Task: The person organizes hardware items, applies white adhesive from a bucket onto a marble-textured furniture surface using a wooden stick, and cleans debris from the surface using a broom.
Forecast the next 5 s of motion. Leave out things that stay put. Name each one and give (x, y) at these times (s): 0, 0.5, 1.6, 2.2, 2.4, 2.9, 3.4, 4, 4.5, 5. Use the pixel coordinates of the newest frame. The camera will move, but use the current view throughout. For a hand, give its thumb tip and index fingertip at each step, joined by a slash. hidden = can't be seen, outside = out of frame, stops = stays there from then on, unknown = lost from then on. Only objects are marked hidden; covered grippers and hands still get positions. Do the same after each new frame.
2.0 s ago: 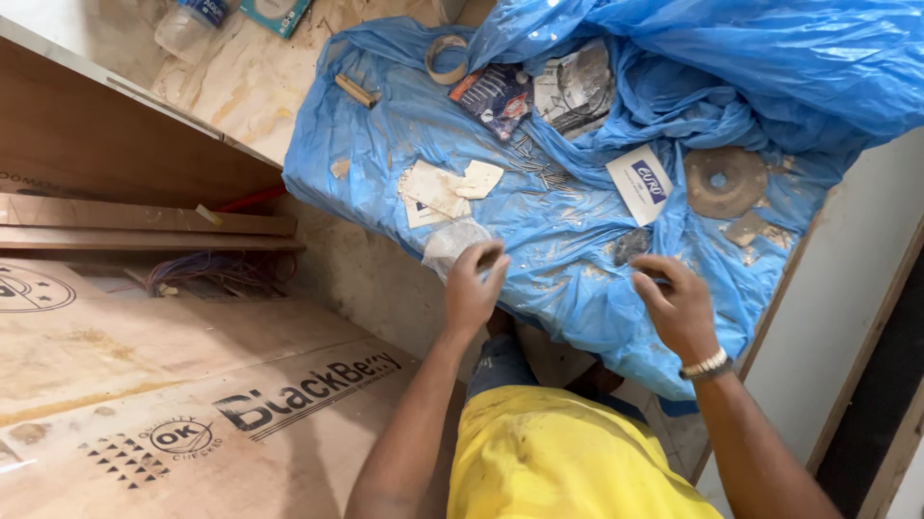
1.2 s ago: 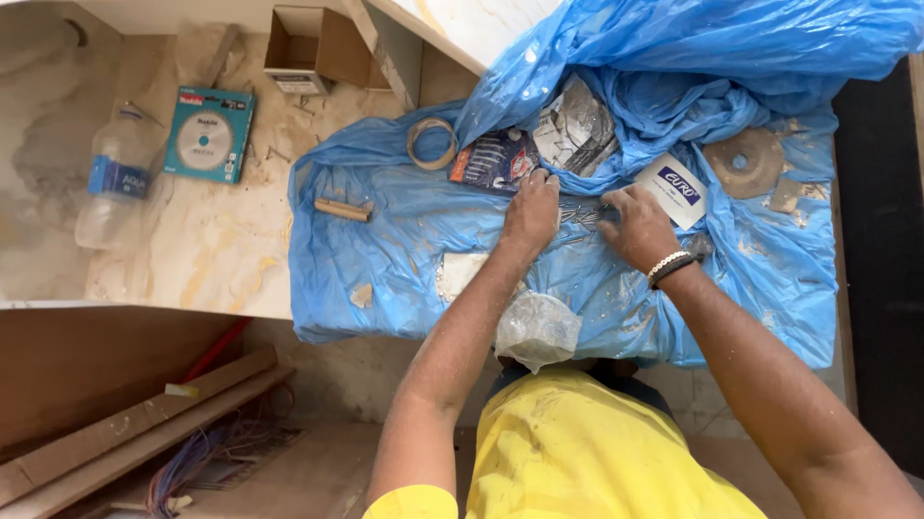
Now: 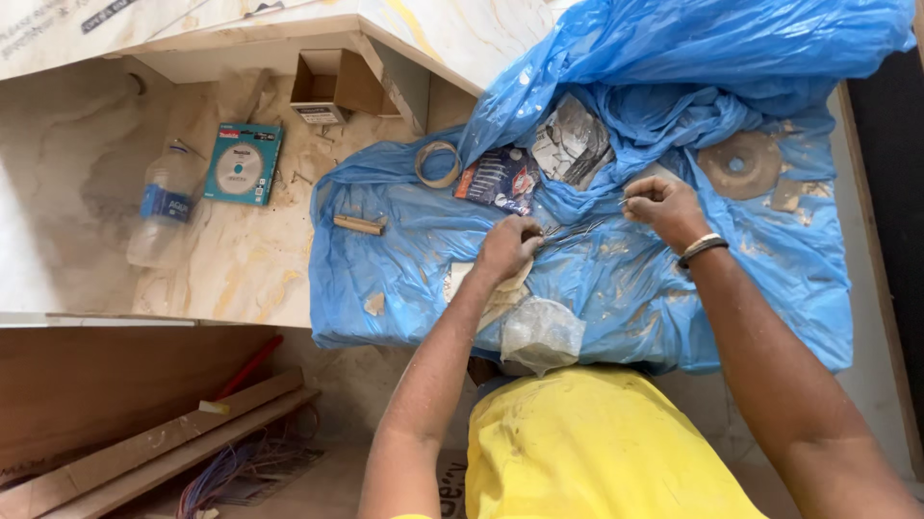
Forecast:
bunch of dark nails: (546, 235) (505, 248) (518, 246) (524, 244) (528, 243) (514, 245) (526, 262) (484, 294) (526, 301) (741, 320)
dark blue printed packet: (498, 179) (498, 179) (498, 179) (498, 179) (498, 179) (498, 179) (498, 179) (495, 179) (597, 235) outside
left hand: (540, 241)/(538, 231) (502, 232)/(517, 231) (513, 216)/(531, 226) (533, 229)/(543, 251) (555, 250)/(538, 244) (534, 241)/(532, 244) (531, 235)/(552, 242) (487, 268)/(490, 283) (523, 265)/(518, 280) (704, 279)/(692, 300)
right hand: (629, 200)/(627, 194) (531, 243)/(523, 228) (598, 225)/(597, 216) (599, 239)/(593, 225) (577, 263)/(569, 230) (600, 245)/(604, 241) (575, 245)/(573, 234) (518, 191)/(522, 188) (622, 261)/(626, 257) outside

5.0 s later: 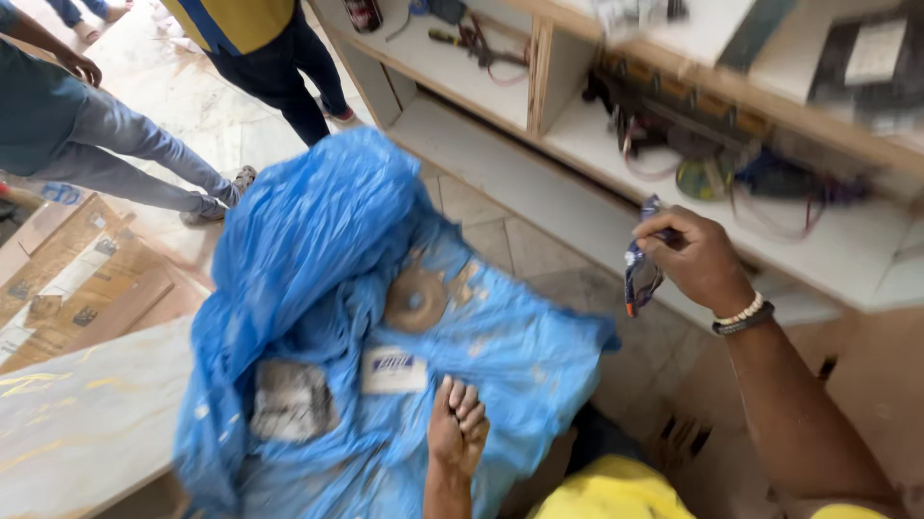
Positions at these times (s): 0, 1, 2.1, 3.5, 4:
bunch of dark nails: (456, 415) hidden hidden (353, 481) outside
silver-white hardware packet: (292, 401) (292, 401) (292, 401) (292, 401) (303, 359)
left hand: (447, 380)/(453, 404) (409, 378)/(425, 386) (386, 441)/(383, 443) (333, 469)/(340, 465) (288, 513)/(297, 517)
right hand: (638, 239)/(638, 230) (525, 123)/(521, 116) (400, 418)/(399, 409) (285, 507)/(272, 497) (293, 374)/(267, 337)

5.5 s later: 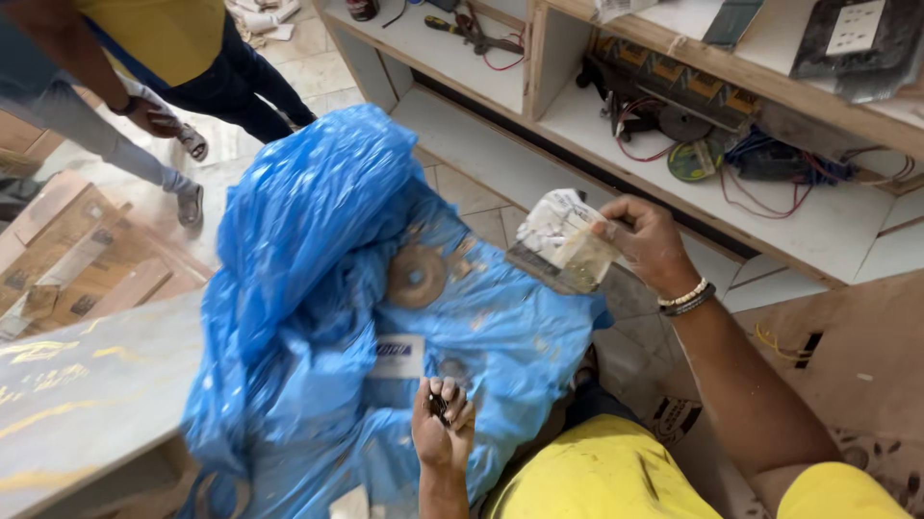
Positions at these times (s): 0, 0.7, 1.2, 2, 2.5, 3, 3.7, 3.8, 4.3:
bunch of dark nails: (439, 405) (512, 353) (513, 298) (451, 418) (416, 445) (442, 400) (482, 392) (474, 392) (460, 438)
silver-white hardware packet: (563, 241) outside stops
white Euro card: (394, 356) (394, 356) (394, 356) (415, 356) (561, 213) (646, 189) (566, 81) stops
round brown grinding disc: (416, 277) (416, 277) (416, 277) (416, 277) (416, 277) (416, 277) (416, 277) (416, 277) (432, 260)
left hand: (421, 381)/(432, 392) (490, 338)/(507, 341) (489, 285)/(509, 291) (431, 406)/(443, 398) (401, 425)/(407, 424) (421, 384)/(435, 389) (457, 383)/(472, 386) (451, 384)/(467, 386) (433, 424)/(451, 429)
right hand: (594, 225)/(596, 219) (612, 16)/(616, 19) (563, 116)/(570, 124) (435, 355)/(415, 317) (576, 199)/(576, 192) (652, 187)/(657, 189) (557, 183)/(557, 181) (549, 196)/(547, 193) (439, 271)/(433, 233)

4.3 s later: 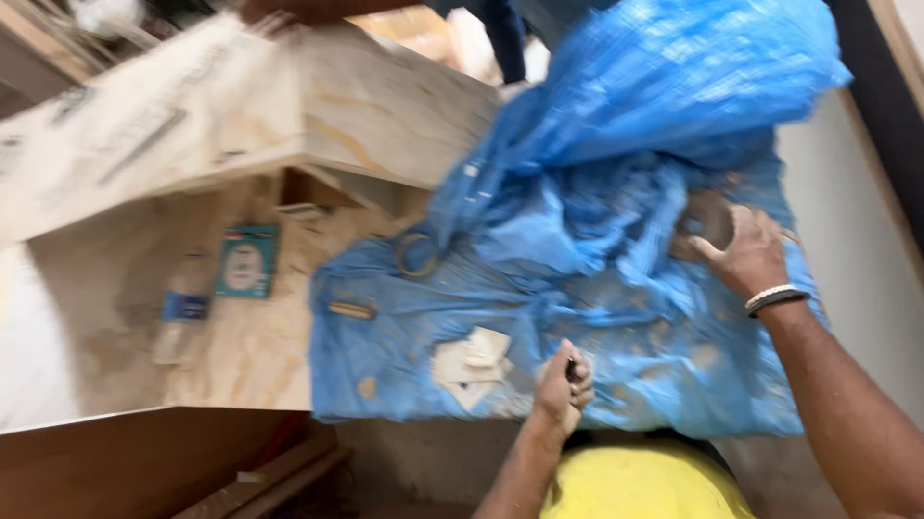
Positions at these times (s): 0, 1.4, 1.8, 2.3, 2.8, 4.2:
bunch of dark nails: (570, 371) (690, 347) (685, 346) (679, 346) outside hidden
round brown grinding disc: (702, 226) (685, 295) (699, 340) (596, 324) (593, 314) (771, 281)
left hand: (560, 340)/(570, 357) (653, 316)/(677, 338) (682, 356)/(693, 351) (573, 360)/(584, 358) (575, 344)/(587, 343) (760, 323)/(748, 330)
right hand: (691, 239)/(725, 204) (745, 296)/(690, 312) (660, 332)/(630, 321) (701, 320)/(680, 326) outside outside

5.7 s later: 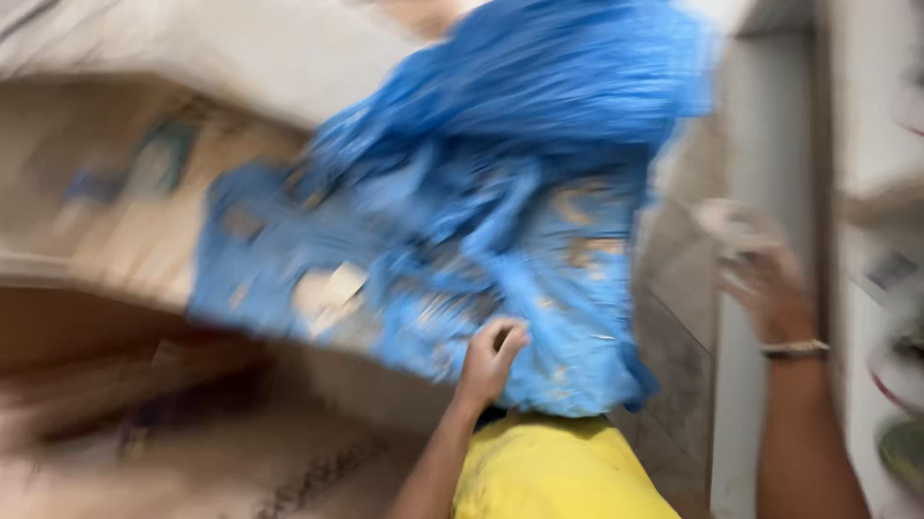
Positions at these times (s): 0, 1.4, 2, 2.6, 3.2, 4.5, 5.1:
round brown grinding disc: (733, 226) hidden hidden hidden hidden (635, 211) (635, 211)
white Euro card: (308, 279) (308, 279) (313, 268) (312, 246) (291, 237) (802, 266) (832, 243)
plain off-white card: (323, 297) (323, 297) (333, 259) (287, 242) (258, 237) (779, 270) hidden
small white scrap: (345, 283) (345, 283) (332, 235) (252, 201) (233, 213) stops
blue plastic sheet: (476, 216) (398, 195) (418, 207) (418, 207) (418, 207) (418, 207) (451, 210)
left hand: (520, 333)/(523, 330) (213, 277)/(225, 285) (320, 256)/(321, 228) (279, 239)/(274, 218) (244, 214)/(274, 243) (503, 314)/(520, 327) (363, 260)/(357, 253)
right hand: (774, 259)/(755, 247) (362, 205)/(363, 195) (339, 277)/(358, 250) (354, 236)/(365, 228) (342, 235)/(348, 228) (789, 280)/(766, 287) (590, 329)/(558, 330)

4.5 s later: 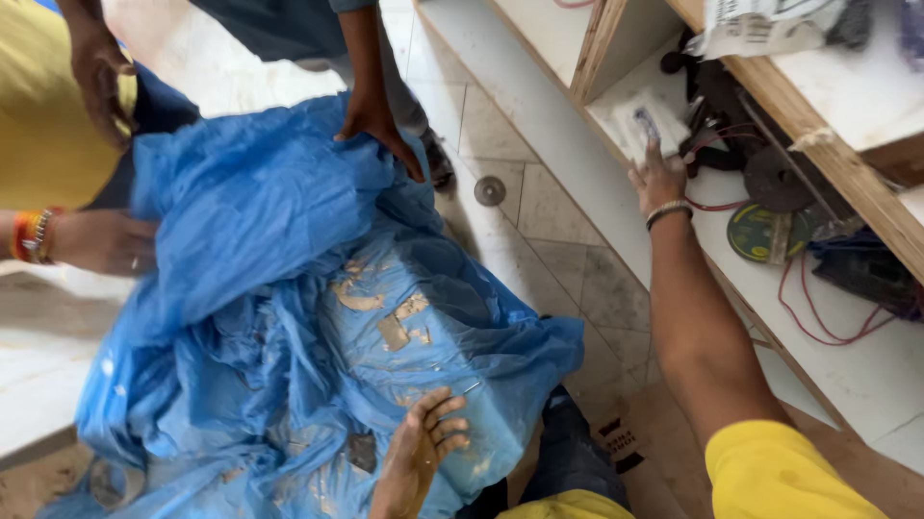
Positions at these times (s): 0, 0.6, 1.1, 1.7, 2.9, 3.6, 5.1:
white Euro card: (645, 125) (676, 121) stops
blue plastic sheet: (303, 332) (336, 314) (319, 367) (256, 401) (179, 478) (246, 378) (308, 407)
left hand: (411, 412)/(447, 392) (276, 444)/(270, 438) (246, 505)/(243, 511) outside outside/(198, 513) (283, 472)/(275, 446) (309, 517)/(323, 474)
right hand: (652, 136)/(643, 153) (532, 310)/(510, 328) (542, 349)/(532, 338) (318, 455)/(284, 463) (322, 485)/(315, 468) (297, 497)/(298, 463) (258, 463)/(264, 432)

